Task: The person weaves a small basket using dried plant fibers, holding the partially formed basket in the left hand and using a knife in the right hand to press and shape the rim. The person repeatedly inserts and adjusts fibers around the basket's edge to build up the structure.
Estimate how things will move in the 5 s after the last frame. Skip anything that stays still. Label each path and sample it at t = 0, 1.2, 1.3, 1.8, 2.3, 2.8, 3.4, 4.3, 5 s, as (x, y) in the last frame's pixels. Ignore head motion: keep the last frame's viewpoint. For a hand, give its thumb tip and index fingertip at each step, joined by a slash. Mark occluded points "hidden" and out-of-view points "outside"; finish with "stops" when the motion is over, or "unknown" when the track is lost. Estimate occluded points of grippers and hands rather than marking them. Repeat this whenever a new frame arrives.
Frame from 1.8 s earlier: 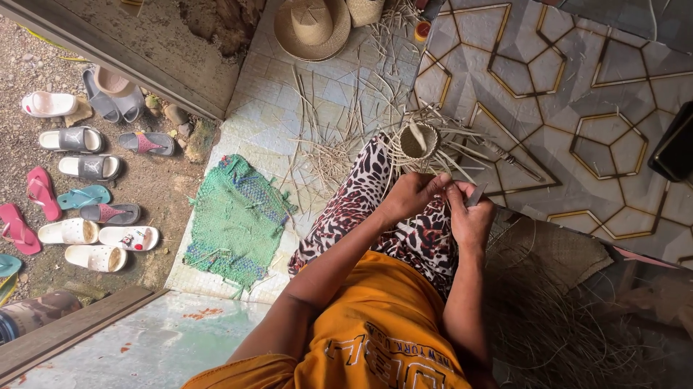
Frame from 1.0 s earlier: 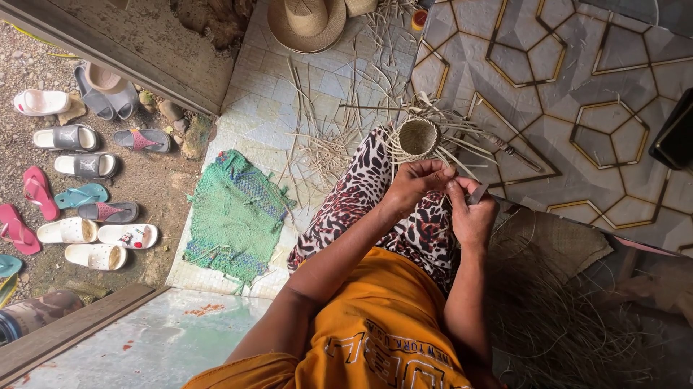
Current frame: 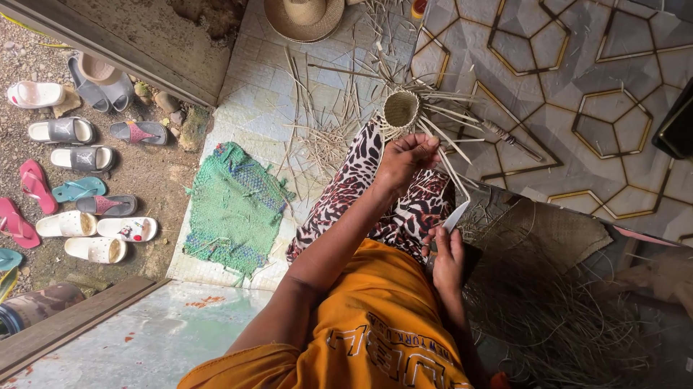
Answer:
small woven fiber basket: (400, 111) (400, 118) (399, 118) (400, 117) (401, 118) (406, 121) (414, 128) (406, 125) (403, 130)
small steel knife: (452, 220) (451, 166) (451, 169) (450, 169) (446, 175) (441, 178) (435, 175) (481, 162) (479, 139)
left hand: (436, 138)/(434, 144) (436, 148)/(435, 153) (436, 147)/(433, 152) (436, 148)/(434, 154) (437, 147)/(434, 153) (440, 153)/(438, 159) (448, 155)/(445, 160) (444, 150)/(441, 157) (414, 153)/(418, 148)
right hand: (444, 227)/(435, 233) (446, 182)/(448, 195) (432, 184)/(445, 190) (447, 181)/(439, 196) (442, 182)/(436, 199) (439, 184)/(436, 207) (438, 185)/(437, 209) (450, 181)/(463, 174) (452, 151)/(452, 157)

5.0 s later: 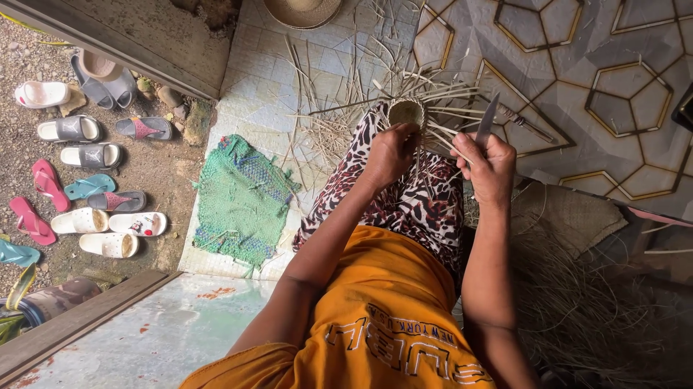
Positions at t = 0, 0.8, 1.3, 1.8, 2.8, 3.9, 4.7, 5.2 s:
small woven fiber basket: (406, 116) (417, 114) (413, 103) (408, 99) (398, 100) (399, 94) stops
small steel knife: (486, 122) (457, 130) (460, 140) (462, 143) (449, 144) (440, 152) (421, 184) (493, 145)
left hand: (419, 139)/(422, 134) (423, 137)/(428, 130) (447, 143)/(438, 169) (442, 135)/(441, 139) (436, 131)/(438, 132) (439, 125)/(437, 129) (439, 126)/(436, 133) (442, 121)/(440, 122)
right hand: (457, 136)/(458, 142) (429, 143)/(432, 141) (437, 149)/(432, 161) (463, 158)/(452, 165) (448, 154)/(439, 178) (442, 165)/(439, 189) (424, 190)/(426, 214) (478, 158)/(472, 155)

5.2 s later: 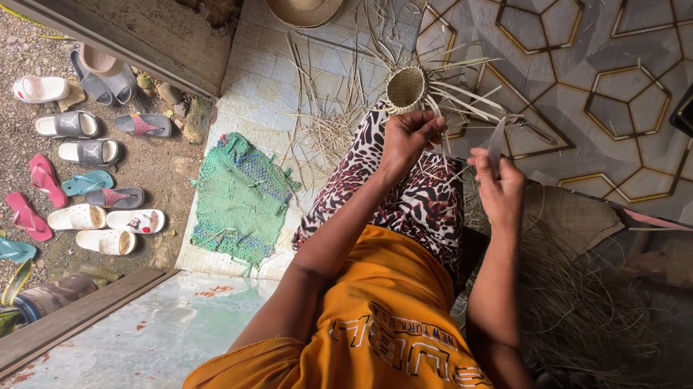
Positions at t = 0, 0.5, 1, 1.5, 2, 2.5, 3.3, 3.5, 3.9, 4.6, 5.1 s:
small woven fiber basket: (406, 90) (412, 88) (407, 89) (419, 101) (409, 100) (401, 95) (399, 94) (400, 93) (403, 94) (399, 91) (410, 89)
small steel knife: (496, 144) (482, 126) (532, 172) (458, 116) (475, 146) (478, 139) (450, 145) (450, 146) (443, 149) (468, 135) (484, 133)
left hand: (445, 120)/(443, 121) (427, 120)/(416, 92) (424, 100)/(424, 101) (435, 124)/(437, 119) (422, 121)/(423, 115) (452, 134)/(445, 147) (447, 132)/(443, 144) (445, 132)/(441, 146) (442, 141)/(439, 150) (447, 132)/(444, 142) (408, 120)/(420, 97)
right hand: (481, 156)/(474, 154) (454, 137)/(455, 139) (473, 169)/(474, 166) (436, 129)/(441, 135) (455, 151)/(455, 154) (452, 152)/(461, 146) (452, 153)/(443, 175) (450, 154)/(443, 174) (444, 157)/(442, 181) (441, 147)/(448, 156) (456, 143)/(458, 149)

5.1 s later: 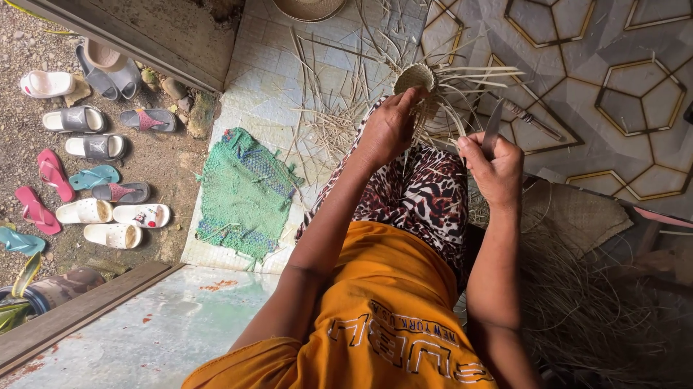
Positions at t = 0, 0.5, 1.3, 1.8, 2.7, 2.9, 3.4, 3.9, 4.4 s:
small woven fiber basket: (415, 83) (415, 86) (423, 96) (421, 84) (406, 77) (400, 77) (397, 82) (397, 83) (407, 85)
small steel knife: (492, 129) (513, 128) (463, 128) (478, 151) (452, 145) (452, 142) (456, 140) (454, 143) (444, 147)
left hand: (413, 115)/(425, 91) (422, 116)/(422, 99) (434, 121)/(431, 114) (458, 145)/(456, 152) (442, 130)/(438, 141) (440, 127)/(436, 138) (446, 127)/(444, 139) (445, 130)/(443, 143) (447, 138)/(445, 145)
right hand: (462, 139)/(464, 145) (482, 135)/(485, 140) (435, 138)/(437, 148) (452, 153)/(452, 157) (449, 158)/(446, 171) (451, 154)/(443, 170) (454, 151)/(450, 168) (451, 154)/(446, 176) (447, 155)/(447, 184)

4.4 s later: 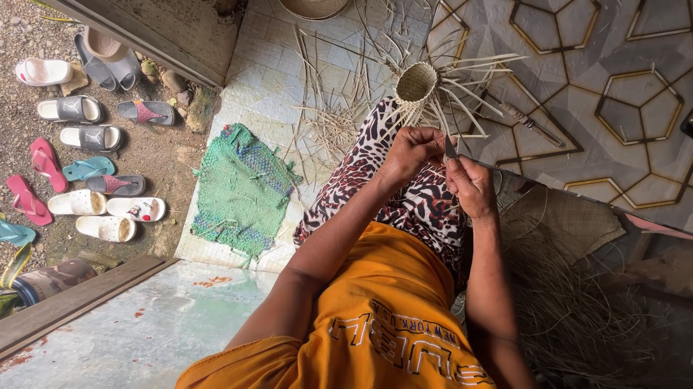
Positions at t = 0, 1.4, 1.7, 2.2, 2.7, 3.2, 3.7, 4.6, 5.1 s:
small woven fiber basket: (416, 85) (415, 82) (415, 86) (419, 99) (433, 89) (411, 85) (408, 88) (401, 91) (404, 92)
small steel knife: (449, 149) (507, 125) (574, 162) (459, 129) (481, 149) (487, 134) (452, 135) (457, 136) (446, 141)
left hand: (453, 140)/(451, 147) (414, 114)/(421, 98) (422, 111)/(419, 102) (428, 122)/(426, 116) (454, 140)/(445, 151) (443, 126)/(441, 137) (443, 124)/(440, 133) (441, 120)/(441, 130) (441, 125)/(438, 136)
right hand: (452, 156)/(451, 185) (479, 133)/(479, 143) (530, 151)/(542, 151) (430, 136)/(434, 137) (449, 148)/(448, 151) (486, 146)/(473, 151) (446, 152)/(445, 161) (452, 149)/(444, 163) (447, 153)/(443, 176)

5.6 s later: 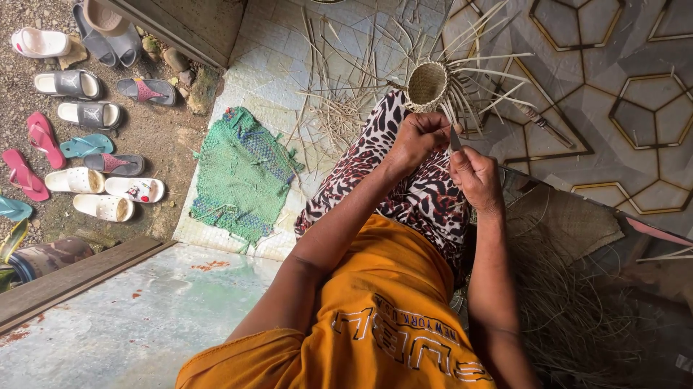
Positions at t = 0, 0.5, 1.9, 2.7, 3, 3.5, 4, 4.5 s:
small steel knife: (455, 140) (491, 129) (567, 121) (465, 136) (467, 139) (452, 143) (504, 149) (460, 145)
left hand: (456, 129)/(454, 137) (458, 121)/(450, 134) (454, 121)/(440, 136) (458, 115)/(450, 132) (457, 114)/(448, 132) (463, 123)/(452, 138) (457, 110)/(445, 127) (457, 106)/(446, 123)
right hand: (456, 148)/(456, 177) (466, 148)/(474, 137) (552, 137)/(540, 123) (463, 146)/(455, 165) (464, 148)/(457, 171) (452, 153)/(453, 179) (469, 169)/(491, 158) (451, 155)/(457, 166)

